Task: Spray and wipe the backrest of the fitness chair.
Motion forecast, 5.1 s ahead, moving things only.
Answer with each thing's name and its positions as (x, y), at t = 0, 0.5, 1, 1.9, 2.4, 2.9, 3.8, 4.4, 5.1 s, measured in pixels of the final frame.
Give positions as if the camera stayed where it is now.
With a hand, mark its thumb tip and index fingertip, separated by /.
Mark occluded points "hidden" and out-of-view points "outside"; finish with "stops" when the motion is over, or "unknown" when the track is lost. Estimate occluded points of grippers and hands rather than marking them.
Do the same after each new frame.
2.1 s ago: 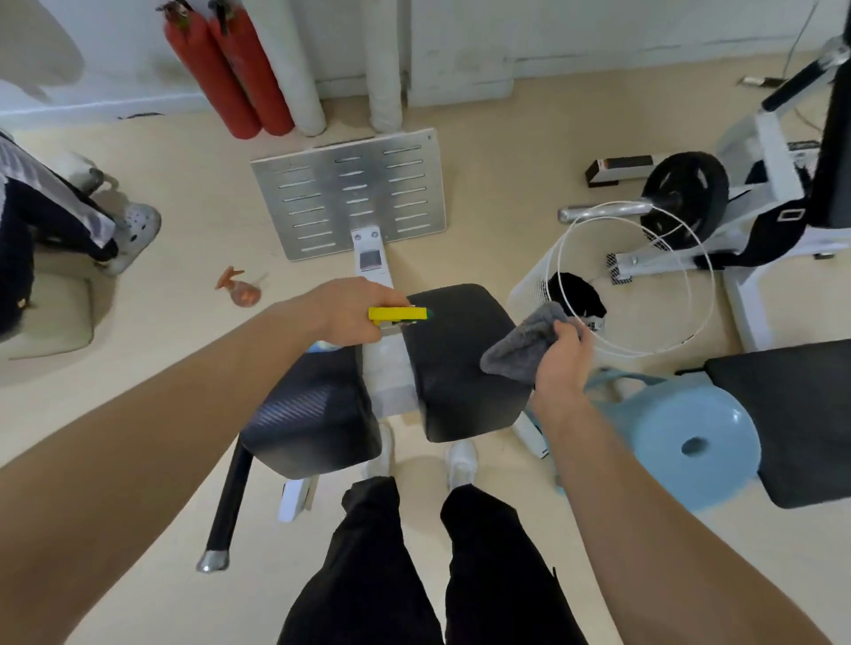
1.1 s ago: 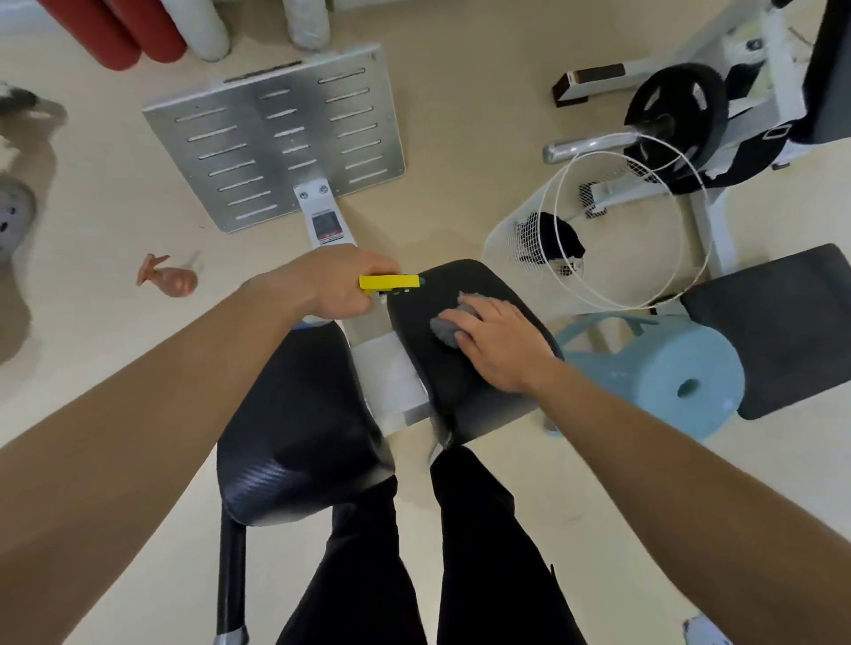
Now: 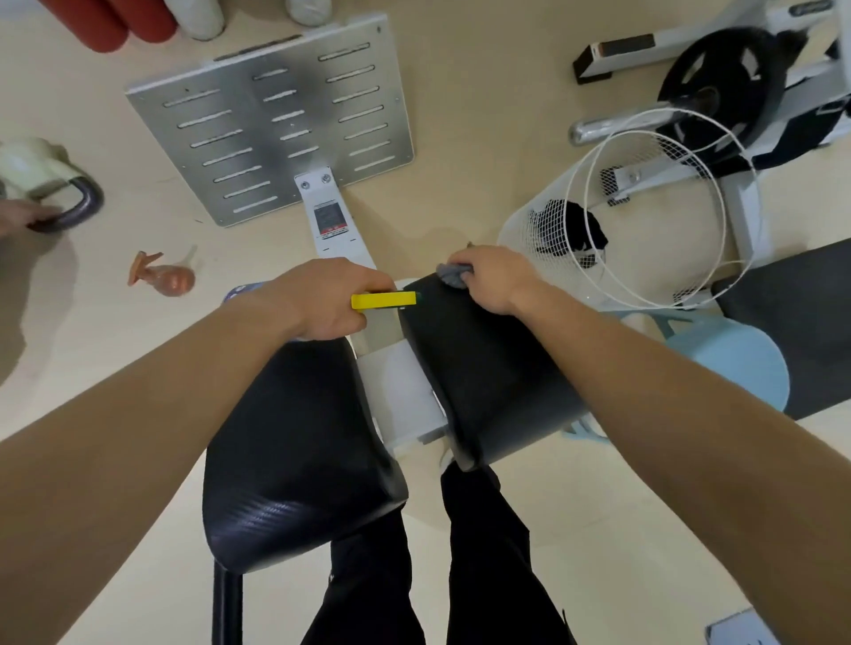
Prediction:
spray bottle with yellow trigger head: (330, 299) (330, 306) (267, 311) (279, 326) (250, 318) (249, 322) (413, 325) (539, 266) (487, 195)
gray cleaning cloth: (455, 274) (419, 352) (425, 376) (497, 349) (396, 337) (451, 407) (595, 479) (694, 432) (687, 382)
left hand: (361, 317)/(386, 302) (364, 325)/(392, 307) (321, 340)/(351, 319) (337, 361)/(362, 343) (310, 333)/(334, 304) (317, 340)/(346, 311) (440, 355)/(481, 334) (546, 299)/(567, 315) (513, 240)/(524, 256)
right hand: (468, 273)/(451, 272) (434, 354)/(414, 357) (429, 412)/(421, 411) (509, 354)/(482, 332) (400, 342)/(398, 349) (458, 461)/(439, 428) (601, 486)/(586, 449) (704, 420)/(699, 394) (690, 365)/(681, 340)

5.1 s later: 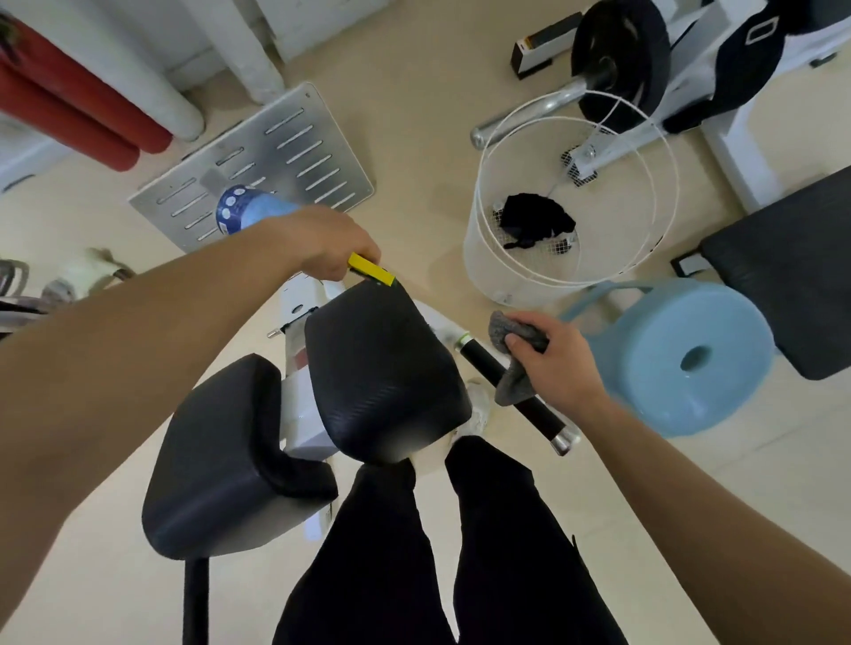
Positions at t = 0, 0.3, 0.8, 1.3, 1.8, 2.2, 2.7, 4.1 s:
spray bottle with yellow trigger head: (299, 233) (280, 245) (283, 262) (323, 236) (365, 227) (393, 221) (395, 211) (444, 280)
gray cleaning cloth: (513, 354) (450, 336) (373, 283) (429, 344) (426, 317) (498, 381) (494, 366) (537, 395)
left hand: (334, 262)/(359, 271) (316, 265)/(328, 273) (306, 274)/(330, 261) (343, 257)/(374, 251) (370, 247)/(402, 255) (394, 238)/(421, 268) (395, 227)/(412, 243) (446, 297)/(478, 321)
right hand: (512, 338)/(503, 317) (447, 320)/(438, 298) (364, 281)/(359, 283) (426, 341)/(413, 315) (421, 311)/(411, 301) (503, 372)/(489, 353) (498, 357)/(488, 343) (546, 386)/(533, 366)

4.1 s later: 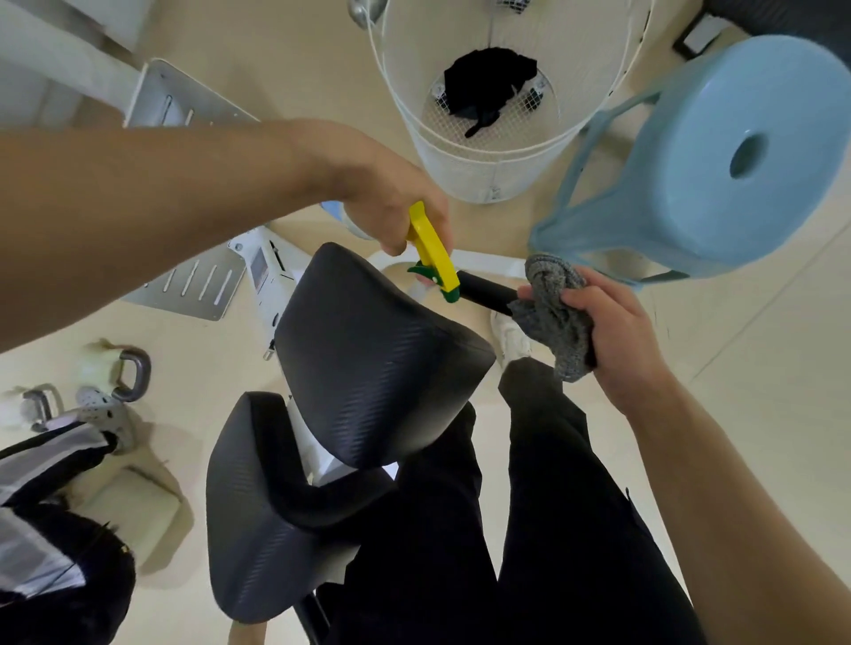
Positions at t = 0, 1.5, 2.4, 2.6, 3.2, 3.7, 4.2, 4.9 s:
spray bottle with yellow trigger head: (379, 226) (234, 217) (203, 299) (194, 327) (495, 506) (555, 472) (563, 487) (482, 485)
gray cleaning cloth: (557, 314) (315, 255) (375, 317) (407, 362) (602, 402) (620, 418) (556, 416) (493, 373)
left hand: (393, 246)/(445, 256) (250, 236)/(295, 222) (232, 290)/(259, 249) (218, 293)/(242, 238) (489, 466)/(493, 419) (542, 430)/(533, 410) (541, 434)/(539, 429) (461, 457)/(450, 443)
right hand: (564, 296)/(536, 281) (309, 252)/(316, 264) (370, 273)/(367, 262) (411, 363)/(401, 332) (625, 367)/(619, 349) (630, 393)/(630, 358) (556, 399)/(556, 357) (498, 349)/(479, 342)

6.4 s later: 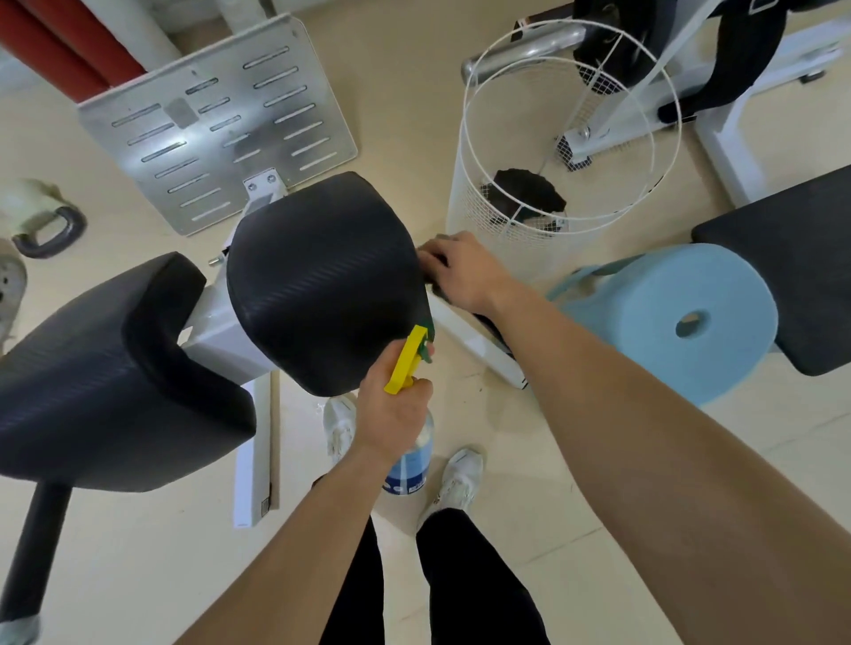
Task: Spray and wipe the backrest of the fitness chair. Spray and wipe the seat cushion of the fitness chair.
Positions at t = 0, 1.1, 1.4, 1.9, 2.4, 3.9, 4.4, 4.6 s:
spray bottle with yellow trigger head: (407, 426) (405, 415) (416, 412) (415, 404) (392, 421) hidden hidden hidden
gray cleaning cloth: (436, 269) (447, 257) (497, 328) (436, 261) (498, 313) hidden hidden hidden
left hand: (417, 387)/(435, 357) (424, 381)/(442, 350) (435, 381)/(455, 349) (433, 369)/(451, 337) (411, 378)/(426, 345) unknown
right hand: (419, 260)/(415, 267) (429, 251)/(434, 255) (490, 321)/(475, 330) (423, 271)/(414, 259) (503, 367)/(487, 356) unknown

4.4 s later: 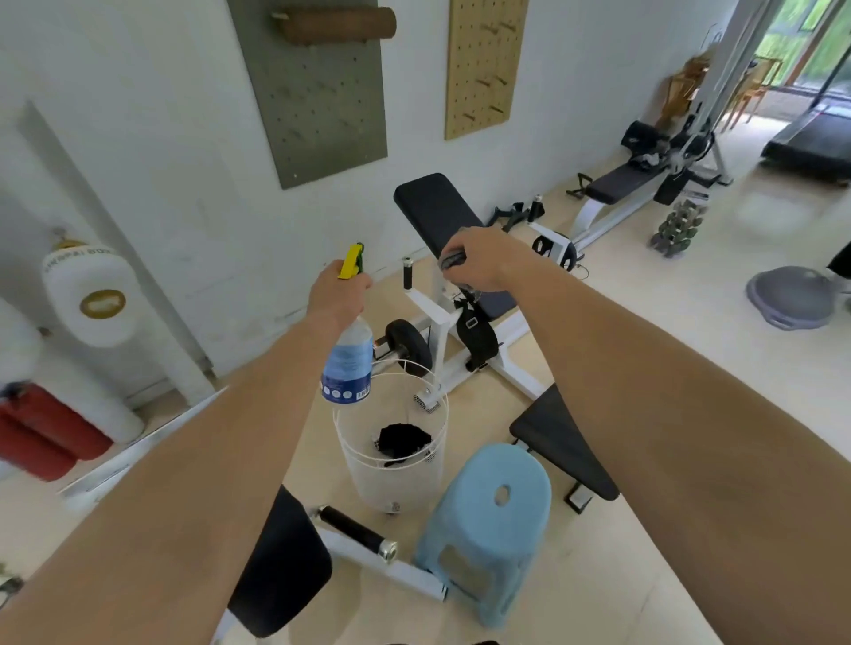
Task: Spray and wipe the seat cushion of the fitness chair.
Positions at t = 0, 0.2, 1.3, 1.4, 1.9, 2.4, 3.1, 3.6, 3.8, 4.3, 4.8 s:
spray bottle with yellow trigger head: (348, 342) (412, 321) (592, 249) (572, 239) (518, 201) (500, 197) (481, 191) (460, 201) (455, 208) (446, 209) (441, 211)
gray cleaning cloth: (453, 259) (513, 240) (651, 198) (622, 191) (561, 171) (523, 165) (486, 166) (471, 182) (461, 181) (436, 202) (415, 191)
left hand: (366, 279)/(363, 279) (430, 262)/(427, 264) (592, 211)/(592, 211) (573, 204)/(570, 205) (515, 176)/(516, 175) (494, 175)/(492, 174) (470, 179)/(467, 180) (450, 189)/(450, 190) (442, 197)/(445, 195) (437, 200)/(436, 198) (431, 203)/(429, 200)
right hand: (448, 269)/(441, 264) (512, 247)/(504, 245) (652, 198)/(652, 180) (626, 194)/(628, 178) (562, 173)/(555, 166) (522, 168)/(520, 164) (484, 162)/(482, 164) (469, 176)/(468, 179) (459, 177)/(458, 178) (437, 209)/(431, 199) (419, 195)/(409, 189)

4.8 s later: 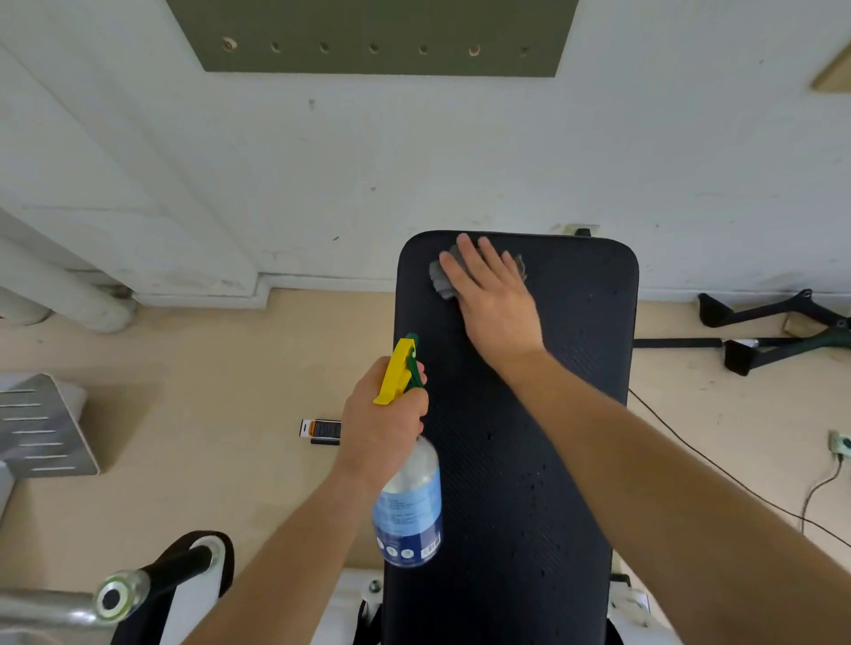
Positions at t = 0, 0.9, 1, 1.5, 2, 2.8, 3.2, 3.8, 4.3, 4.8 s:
spray bottle with yellow trigger head: (407, 475) (426, 483) (448, 481) (532, 480) (553, 496) (514, 533) (538, 554) (497, 596) (465, 642) (400, 603)
gray cleaning cloth: (472, 270) (493, 462) (519, 413) (580, 438) (653, 219) (591, 349) (655, 406) (548, 512) (560, 504) (478, 339)
left hand: (417, 400)/(427, 381) (435, 403)/(445, 382) (455, 402)/(466, 381) (541, 397)/(550, 380) (579, 407)/(576, 415) (537, 441)/(542, 431) (566, 464)/(561, 459) (506, 513)/(527, 492) (497, 557)/(499, 533) (436, 537)/(432, 514)
right hand: (475, 291)/(453, 256) (500, 480)/(467, 462) (531, 424)/(499, 407) (596, 464)/(561, 427) (674, 242)/(668, 195) (607, 379)/(579, 337) (670, 435)/(664, 390) (562, 541)/(532, 513) (571, 537)/(556, 497) (495, 359)/(479, 323)

